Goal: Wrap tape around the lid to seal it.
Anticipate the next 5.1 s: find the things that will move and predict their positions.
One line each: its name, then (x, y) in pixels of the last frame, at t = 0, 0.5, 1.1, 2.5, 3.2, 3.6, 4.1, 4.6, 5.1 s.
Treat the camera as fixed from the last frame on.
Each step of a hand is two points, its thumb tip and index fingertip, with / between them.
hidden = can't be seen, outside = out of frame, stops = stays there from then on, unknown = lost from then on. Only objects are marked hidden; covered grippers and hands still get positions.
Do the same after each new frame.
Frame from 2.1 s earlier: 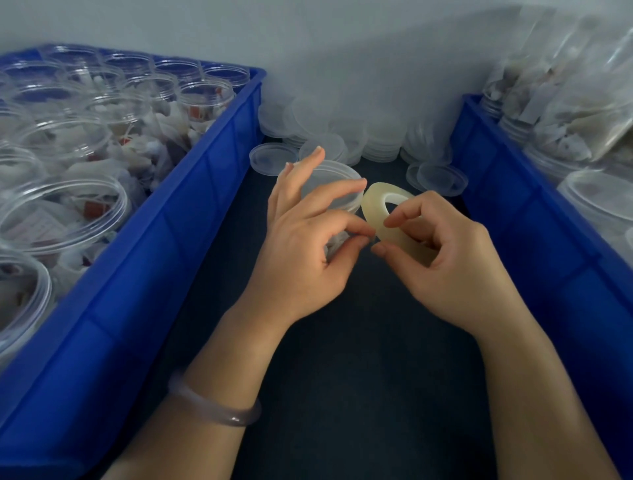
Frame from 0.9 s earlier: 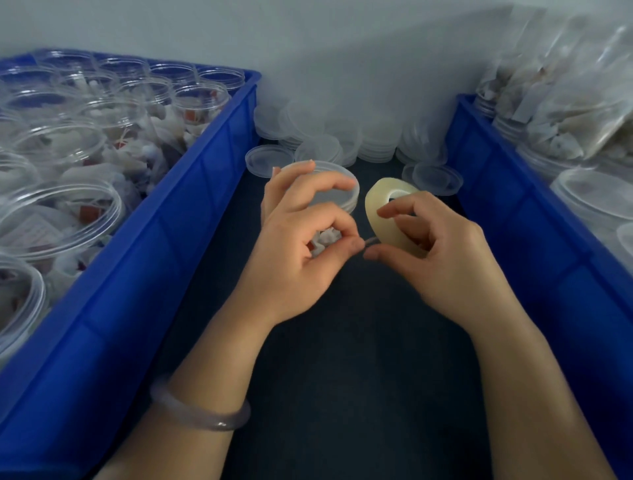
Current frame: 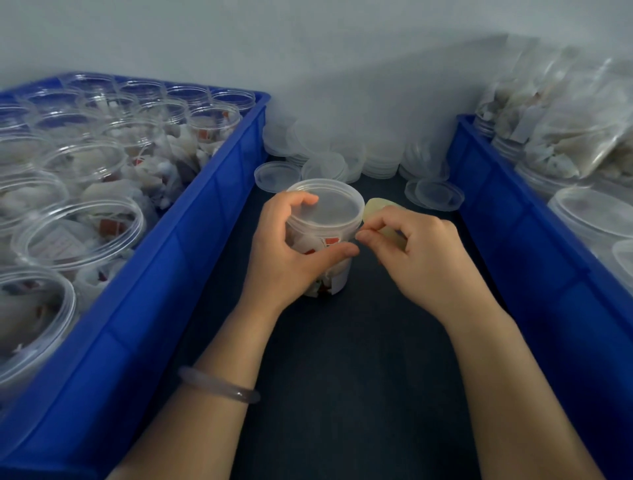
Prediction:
roll of clear tape: (386, 220) (380, 234) (423, 263) (424, 272) (402, 250) (399, 253) (425, 273) (407, 295) (407, 278)
clear plastic cup of tea bags: (323, 238) (313, 248) (313, 282) (325, 272) (324, 275) (333, 270) (322, 273) (317, 266) (320, 267)
left hand: (356, 245)/(319, 198) (337, 231)/(307, 197) (320, 234)/(312, 204) (313, 201)/(321, 201) (343, 248)/(330, 210) (369, 263)/(323, 181) (344, 246)/(316, 188) (338, 250)/(322, 197) (334, 255)/(334, 210)
right hand: (359, 230)/(359, 238) (343, 228)/(354, 230) (363, 235)/(356, 219) (357, 233)/(359, 216) (366, 255)/(359, 219) (357, 255)/(355, 229) (363, 246)/(354, 233) (357, 273)/(351, 224) (347, 248)/(357, 230)

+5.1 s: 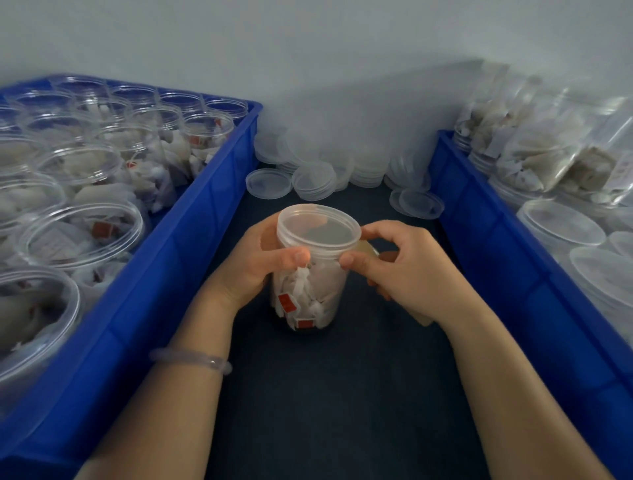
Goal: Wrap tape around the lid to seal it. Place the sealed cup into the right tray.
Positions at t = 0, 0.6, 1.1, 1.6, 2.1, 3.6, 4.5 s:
roll of clear tape: (391, 279) (381, 257) (375, 260) (365, 256) (375, 266) (381, 276) (381, 276)
clear plastic cup of tea bags: (313, 267) (309, 254) (308, 269) (311, 268) (309, 236) (312, 255) (324, 259)
left hand: (325, 257)/(324, 216) (337, 258)/(333, 184) (349, 288)/(358, 206) (348, 249)/(352, 221) (345, 220)/(338, 198) (257, 216)/(302, 218) (312, 201)/(325, 201)
right hand: (337, 251)/(345, 235) (336, 255)/(348, 236) (328, 268)/(341, 209) (345, 265)/(350, 242) (350, 275)/(350, 235) (351, 231)/(349, 229) (347, 212)/(337, 195)

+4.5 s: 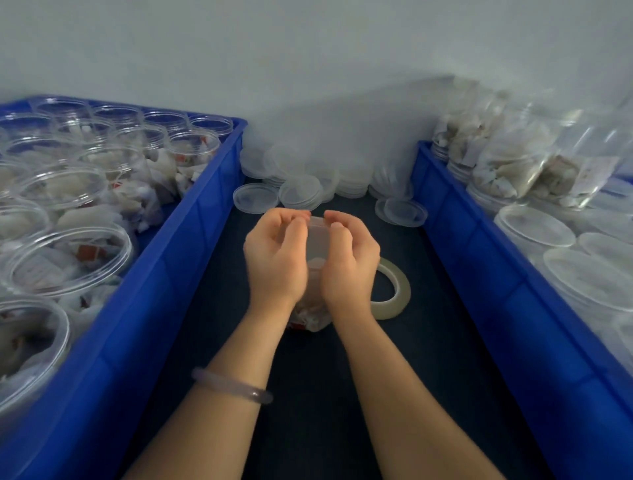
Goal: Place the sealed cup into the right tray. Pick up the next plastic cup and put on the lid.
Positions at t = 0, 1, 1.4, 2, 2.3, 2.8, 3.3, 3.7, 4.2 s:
clear plastic cup of tea bags: (313, 272) (549, 176) (537, 189) stops
clear plastic cup of tea bags: (78, 210) (78, 210) (78, 210) (200, 134) (287, 79) (292, 245) (294, 249) (299, 263) (297, 261)
translucent round plastic lid: (405, 213) (405, 213) (405, 213) (405, 213) (405, 213) (394, 209) (320, 198) (297, 228) (296, 225)
left hand: (299, 217)/(311, 216) (566, 128)/(532, 120) (399, 68)/(395, 43) (136, 123)/(132, 99) (282, 22)/outside (245, 217)/(274, 212) (250, 215)/(283, 215) (254, 218)/(299, 235) (278, 228)/(288, 244)
right hand: (333, 226)/(322, 210) (627, 126)/(613, 109) (427, 56)/(408, 55) (109, 170)/(139, 155) (246, 120)/(295, 104) (385, 216)/(384, 213) (325, 169)/(316, 174) (260, 254)/(273, 211) (266, 240)/(276, 199)

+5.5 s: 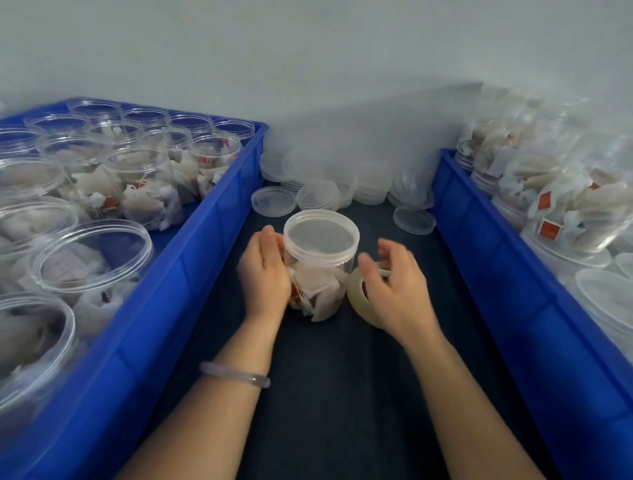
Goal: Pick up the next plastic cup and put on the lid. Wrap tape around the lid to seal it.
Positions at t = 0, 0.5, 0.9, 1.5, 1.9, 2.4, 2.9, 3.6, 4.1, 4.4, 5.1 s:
roll of clear tape: (376, 294) (397, 291) (376, 296) (377, 297) (378, 302) (377, 300) (377, 300) (371, 305) (374, 295) (385, 254) (371, 253)
clear plastic cup of tea bags: (318, 267) (338, 285) (323, 252) stops
translucent round plastic lid: (320, 234) (339, 257) (324, 226) stops
left hand: (263, 226)/(284, 244) (357, 288)/(326, 272) (365, 301)/(352, 249) (360, 296)/(358, 262) (361, 312)/(356, 295) (358, 310)/(352, 292) (345, 300)/(349, 313) (345, 309)/(351, 296) (351, 293)/(354, 299) (356, 270)/(319, 226) (351, 252)/(317, 215)
right hand: (353, 255)/(369, 238) (367, 309)/(372, 297) (351, 350)/(356, 305) (350, 350)/(355, 297) (351, 355)/(354, 305) (352, 354)/(355, 304) (346, 334)/(351, 302) (354, 334)/(353, 291) (358, 302)/(352, 274) (365, 262)/(361, 270) (349, 244)/(344, 252)

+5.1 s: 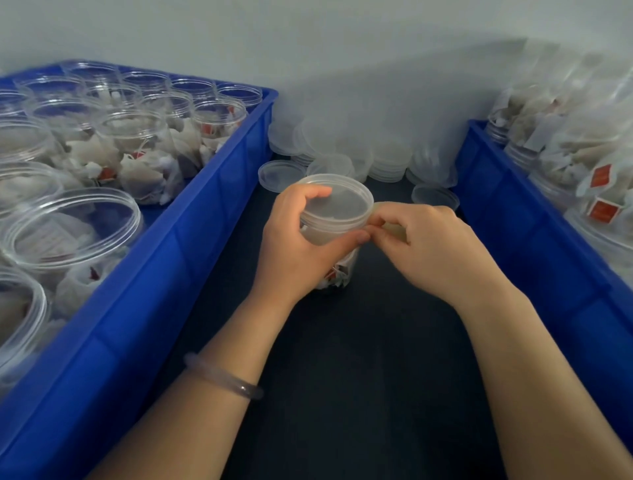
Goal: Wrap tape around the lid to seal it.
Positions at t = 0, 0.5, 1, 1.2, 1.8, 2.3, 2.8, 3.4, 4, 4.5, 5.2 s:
roll of clear tape: (393, 233) (409, 237) (463, 277) (464, 300) (411, 251) (424, 262) (414, 259) (414, 254) (415, 243) (418, 259) (409, 253)
clear plastic cup of tea bags: (332, 234) (325, 273) (328, 295) (328, 292) (319, 267) (323, 285) (313, 262) (319, 288) (314, 263) (326, 278) (311, 259)
translucent round plastic lid: (334, 200) (326, 214) (345, 236) (351, 236) (325, 210) (329, 221) (315, 205) (324, 219) (317, 210) (335, 227) (314, 216)
left hand: (366, 232)/(329, 189) (334, 229)/(321, 206) (344, 244)/(333, 208) (351, 249)/(336, 207) (333, 218)/(321, 207) (318, 238)/(348, 227) (336, 229)/(316, 201) (317, 245)/(350, 231) (336, 237)/(303, 189) (348, 251)/(328, 204) (338, 261)/(306, 159)
right hand: (364, 222)/(358, 231) (374, 244)/(364, 223) (378, 265)/(351, 237) (381, 266)/(353, 242) (386, 256)/(362, 216) (360, 252)/(328, 224) (349, 284)/(326, 213) (358, 240)/(333, 211) (351, 245)/(333, 207) (360, 257)/(336, 209) (334, 247)/(324, 201)

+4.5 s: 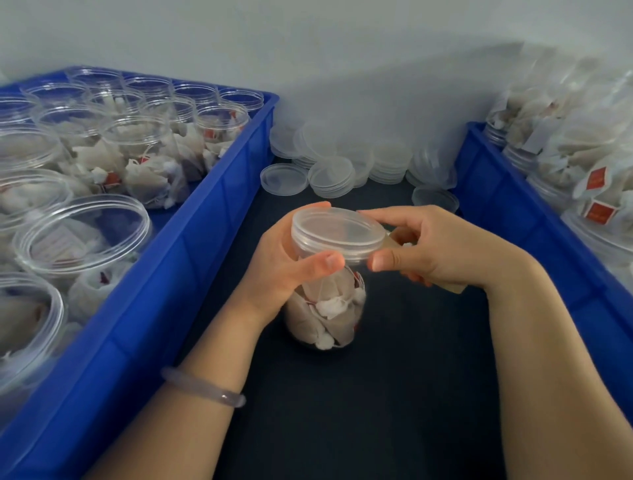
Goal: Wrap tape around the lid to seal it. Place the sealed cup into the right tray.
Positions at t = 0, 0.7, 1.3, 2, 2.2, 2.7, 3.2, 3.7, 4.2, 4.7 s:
roll of clear tape: (420, 263) (411, 256) (427, 253) (405, 294) (394, 295) stops
clear plastic cup of tea bags: (329, 280) (314, 261) (315, 261) (315, 237) (313, 235) (321, 250) (323, 257) (327, 260) (346, 268) (337, 281)
translucent round plastic lid: (338, 231) (318, 220) (330, 206) (323, 200) (314, 197) (315, 201) (319, 205) (324, 204) (356, 226) (341, 248)
left hand: (352, 254)/(331, 207) (342, 264)/(309, 163) (349, 232)/(351, 205) (357, 134)/(317, 126) (315, 209)/(305, 196) (333, 244)/(316, 212) (324, 236)/(316, 221) (333, 243)/(321, 226) (354, 271)/(339, 224) (317, 205)/(341, 204)
right hand: (364, 259)/(340, 213) (338, 249)/(327, 205) (356, 259)/(368, 183) (327, 298)/(351, 250) (327, 273)/(349, 235) (348, 217)/(355, 200) (367, 217)/(351, 221) (351, 219)/(370, 226) (424, 170)/(369, 192) (378, 216)/(354, 201)

